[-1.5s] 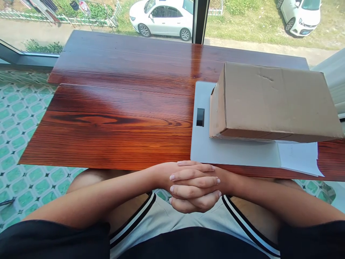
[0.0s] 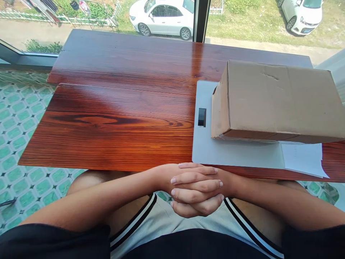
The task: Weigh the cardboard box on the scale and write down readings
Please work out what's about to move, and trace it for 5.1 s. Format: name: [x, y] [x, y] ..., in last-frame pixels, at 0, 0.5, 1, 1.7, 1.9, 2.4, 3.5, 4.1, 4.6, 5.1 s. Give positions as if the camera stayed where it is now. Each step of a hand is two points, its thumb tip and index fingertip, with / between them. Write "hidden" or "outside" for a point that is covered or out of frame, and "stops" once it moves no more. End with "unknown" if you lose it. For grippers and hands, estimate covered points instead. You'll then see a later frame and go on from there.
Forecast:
left hand: [186, 163]/[168, 174] [185, 161]/[169, 175] [185, 169]/[172, 171] [182, 177]/[184, 173] [181, 175]/[184, 176] [176, 169]/[182, 184] [177, 172]/[181, 182] [181, 164]/[187, 191] [179, 168]/[187, 180] [180, 170]/[185, 170]
right hand: [216, 170]/[230, 177] [212, 169]/[227, 177] [213, 169]/[228, 179] [212, 169]/[226, 179] [212, 170]/[225, 180] [212, 172]/[227, 178] [214, 173]/[227, 178] [210, 172]/[222, 178] [210, 172]/[227, 179] [214, 171]/[226, 178]

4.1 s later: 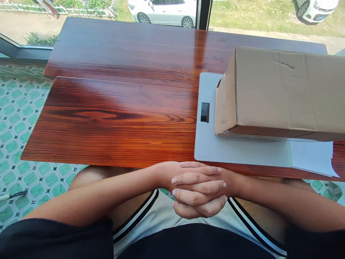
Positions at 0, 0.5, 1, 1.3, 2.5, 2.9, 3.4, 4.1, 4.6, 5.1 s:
left hand: [183, 161]/[189, 188] [181, 164]/[189, 177] [181, 167]/[187, 167] [181, 165]/[187, 173] [186, 164]/[171, 171] [186, 162]/[169, 178] [188, 163]/[172, 173] [187, 160]/[178, 164] [187, 171]/[186, 170] [190, 164]/[185, 165]
right hand: [213, 170]/[226, 177] [213, 170]/[232, 178] [217, 169]/[230, 177] [219, 169]/[231, 177] [217, 168]/[232, 178] [219, 169]/[232, 177] [220, 170]/[232, 179] [217, 168]/[230, 178] [215, 169]/[231, 178] [218, 169]/[232, 180]

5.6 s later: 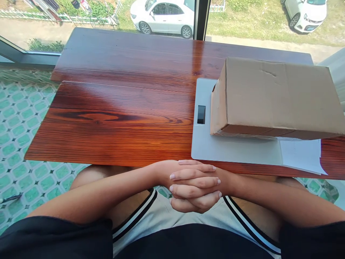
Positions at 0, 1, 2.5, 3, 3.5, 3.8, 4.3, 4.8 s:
left hand: [184, 164]/[164, 176] [182, 159]/[165, 174] [187, 156]/[166, 167] [182, 161]/[168, 169] [182, 161]/[166, 173] [181, 162]/[165, 172] [177, 160]/[181, 183] [178, 161]/[189, 176]
right hand: [213, 167]/[223, 176] [214, 167]/[223, 174] [213, 167]/[225, 174] [212, 166]/[226, 172] [210, 168]/[224, 174] [207, 166]/[226, 174] [185, 155]/[216, 180] [186, 163]/[215, 180]

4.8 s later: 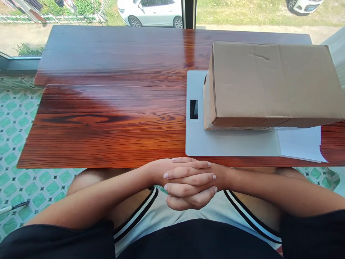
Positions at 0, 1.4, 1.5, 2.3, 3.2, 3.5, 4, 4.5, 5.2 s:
brown cardboard box: [273, 86] [273, 86] [273, 86] [273, 86] [266, 95] [267, 94] [268, 95] [273, 96] [261, 80]
right hand: [183, 160]/[212, 176] [195, 158]/[187, 128] [183, 198]/[164, 164] unknown

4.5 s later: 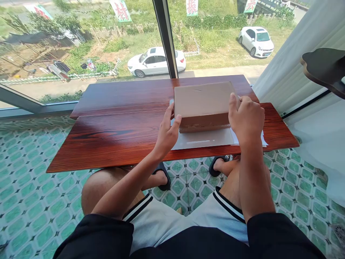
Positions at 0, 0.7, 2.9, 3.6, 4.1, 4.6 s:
brown cardboard box: [205, 106] [187, 99] [130, 115] stops
left hand: [180, 115]/[176, 102] [156, 111]/[155, 95] [98, 106]/[88, 101] unknown
right hand: [232, 95]/[237, 104] [213, 91]/[218, 105] [152, 124]/[155, 112] [151, 129]/[160, 111] [162, 129]/[160, 124] [185, 113]/[183, 123]

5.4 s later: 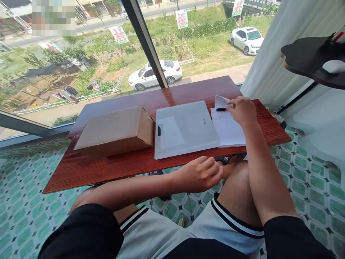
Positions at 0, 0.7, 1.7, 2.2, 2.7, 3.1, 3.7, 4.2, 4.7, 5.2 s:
black pen: [225, 109] [229, 109] [237, 108] [239, 112] stops
left hand: [218, 175]/[220, 169] [233, 161]/[238, 156] [233, 161]/[238, 156] [233, 160]/[237, 157] stops
right hand: [228, 106]/[227, 104] [231, 111]/[232, 107] [234, 101]/[233, 102] [224, 108]/[229, 115] stops

